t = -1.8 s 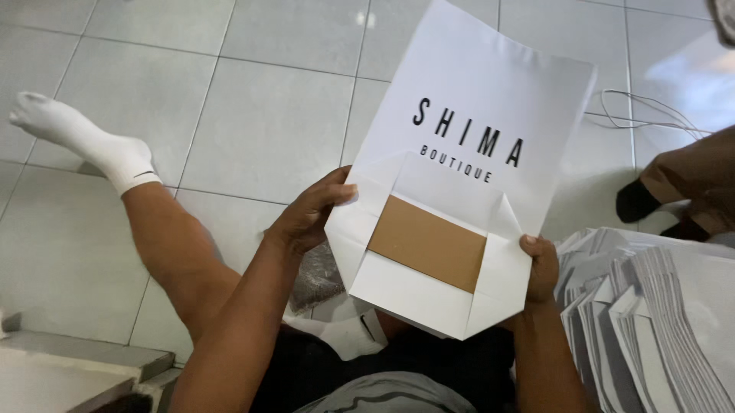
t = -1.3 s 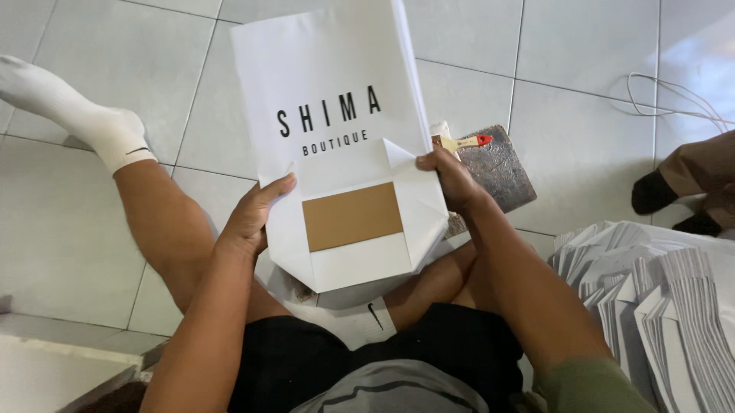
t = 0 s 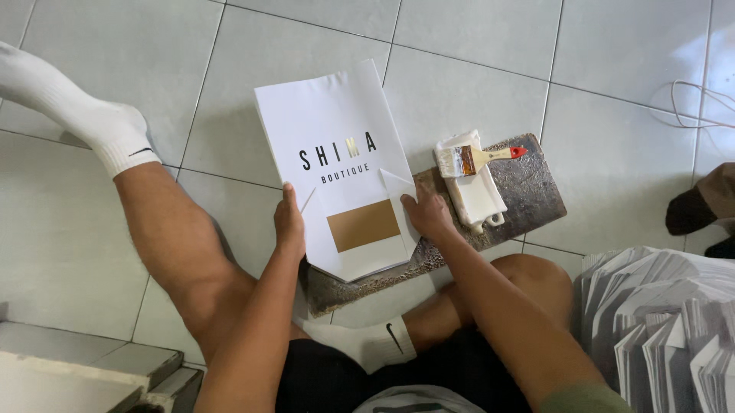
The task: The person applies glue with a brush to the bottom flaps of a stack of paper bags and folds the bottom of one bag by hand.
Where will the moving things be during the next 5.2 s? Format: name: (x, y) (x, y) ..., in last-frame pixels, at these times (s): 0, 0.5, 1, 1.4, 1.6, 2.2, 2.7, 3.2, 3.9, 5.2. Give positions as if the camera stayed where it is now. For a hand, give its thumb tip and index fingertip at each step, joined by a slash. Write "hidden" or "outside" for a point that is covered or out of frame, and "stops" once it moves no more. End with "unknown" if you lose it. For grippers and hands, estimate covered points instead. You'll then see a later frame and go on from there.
left hand: (288, 173)/(298, 191) (299, 178)/(296, 197) (300, 178)/(295, 197) (300, 179)/(297, 197) (301, 174)/(298, 190) (298, 178)/(302, 192) (299, 179)/(304, 195) (300, 178)/(305, 196) (302, 177)/(305, 194) (322, 172)/(312, 193)

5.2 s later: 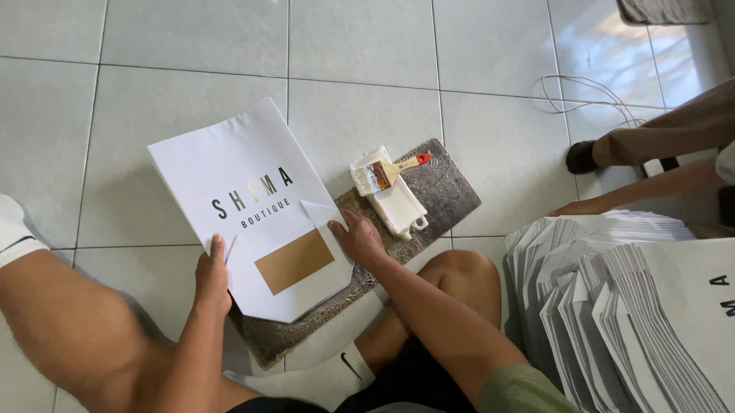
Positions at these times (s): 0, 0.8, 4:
stack of white SHIMA paper bags with open bottom flaps: (255, 212) (269, 208) (467, 210)
left hand: (228, 223)/(228, 244) (230, 227)/(224, 246) (582, 139)/(546, 152)
right hand: (332, 221)/(336, 209) (393, 251)/(392, 234) (528, 349)/(536, 355)

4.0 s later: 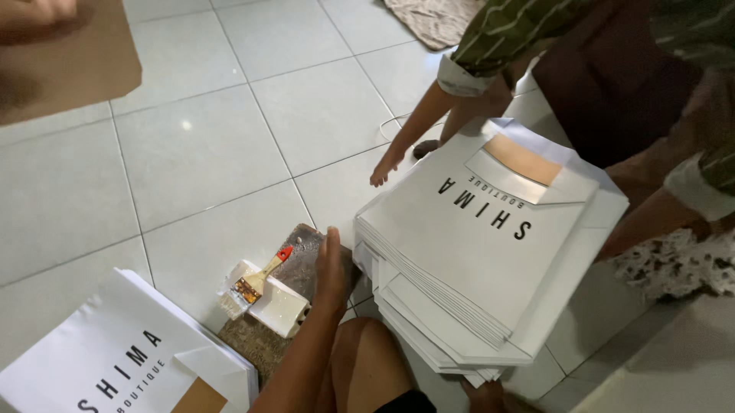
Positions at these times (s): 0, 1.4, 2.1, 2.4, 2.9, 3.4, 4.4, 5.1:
left hand: (334, 216)/(344, 221) (417, 381)/(415, 355) (358, 392)/(367, 385) (367, 350)/(381, 342) (442, 356)/(451, 345) (404, 353)/(412, 342) (515, 386)/(519, 341) (508, 374)/(501, 327)
right hand: (465, 384)/(481, 383) (528, 372)/(536, 347) (429, 410)/(413, 393) (420, 389)/(413, 367) (502, 399)/(495, 380) (450, 388)/(462, 356) (548, 401)/(589, 361) (533, 382)/(577, 344)

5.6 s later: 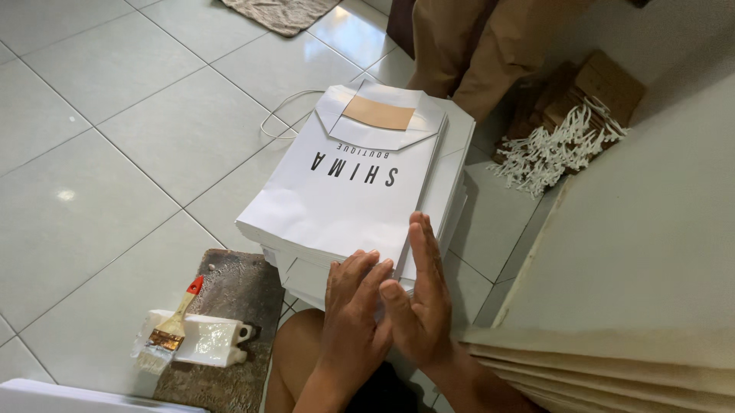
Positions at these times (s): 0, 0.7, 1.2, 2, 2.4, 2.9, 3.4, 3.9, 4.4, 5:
bundle of white SHIMA paper bags with brown base cards: (348, 178) (348, 178) (348, 178) (348, 178) (348, 178) (348, 178) (351, 178) (366, 185) stops
left hand: (392, 299)/(390, 266) (386, 294)/(387, 266) (373, 297)/(379, 277) (333, 337)/(339, 325) (328, 338)/(333, 327) (259, 242)/(231, 220) (248, 214)/(244, 204) (265, 224)/(264, 214) (265, 228)/(262, 216) (266, 230)/(262, 217)
right hand: (392, 283)/(417, 231) (388, 298)/(404, 245) (417, 332)/(407, 316) (343, 369)/(335, 364) (346, 360)/(336, 357) (393, 271)/(396, 248) (382, 277)/(385, 261) (400, 284)/(403, 272) (398, 287)/(402, 276) (399, 286)/(402, 278)

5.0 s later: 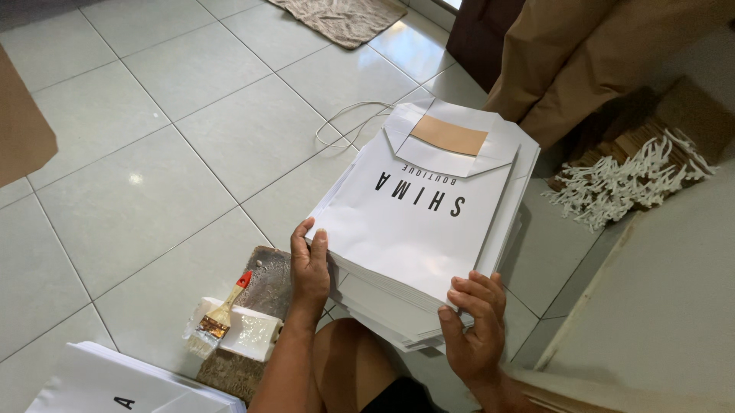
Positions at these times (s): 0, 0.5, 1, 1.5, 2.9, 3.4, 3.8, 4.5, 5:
stack of white SHIMA paper bags with open bottom flaps: (126, 390) (126, 390) (126, 390) (126, 390) (126, 390) outside outside outside outside
left hand: (320, 235)/(316, 222) (319, 235)/(315, 221) (321, 228)/(307, 208) (378, 264)/(371, 224) outside outside outside outside outside
right hand: (447, 309)/(452, 301) (447, 309)/(452, 302) (464, 300)/(462, 286) (456, 288)/(447, 255) (272, 401)/(261, 372) outside/(182, 409) outside/(187, 410) outside/(189, 405) outside/(191, 401)

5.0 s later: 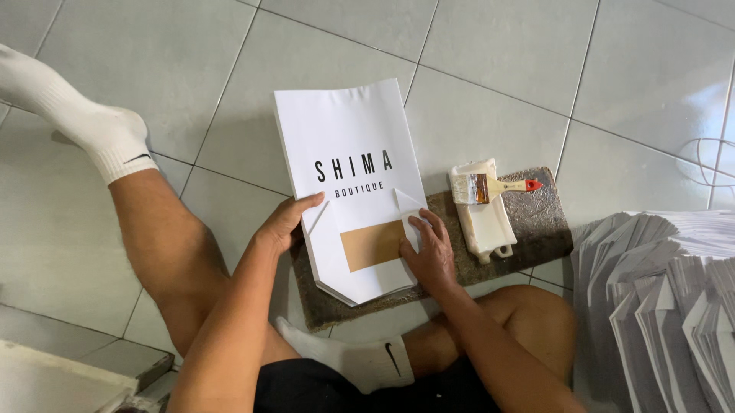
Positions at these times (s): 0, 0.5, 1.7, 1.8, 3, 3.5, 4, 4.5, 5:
stack of white SHIMA paper bags with open bottom flaps: (354, 190) (303, 131) (330, 131) (347, 133) (336, 122) (329, 129) (330, 172) (344, 194) (317, 66)
left hand: (329, 192)/(324, 194) (273, 169)/(293, 164) (295, 167)/(310, 170) (290, 170)/(308, 172) (325, 152)/(313, 153) (311, 149)/(307, 155) (276, 178)/(274, 175) (285, 191)/(288, 171) (276, 156)/(279, 153)
right hand: (406, 239)/(413, 219) (362, 268)/(365, 249) (387, 159)/(402, 163) (389, 159)/(403, 156) (380, 164)/(380, 172) (416, 176)/(418, 174) (506, 158)/(450, 143) (392, 128)/(395, 132) (326, 36)/(343, 24)

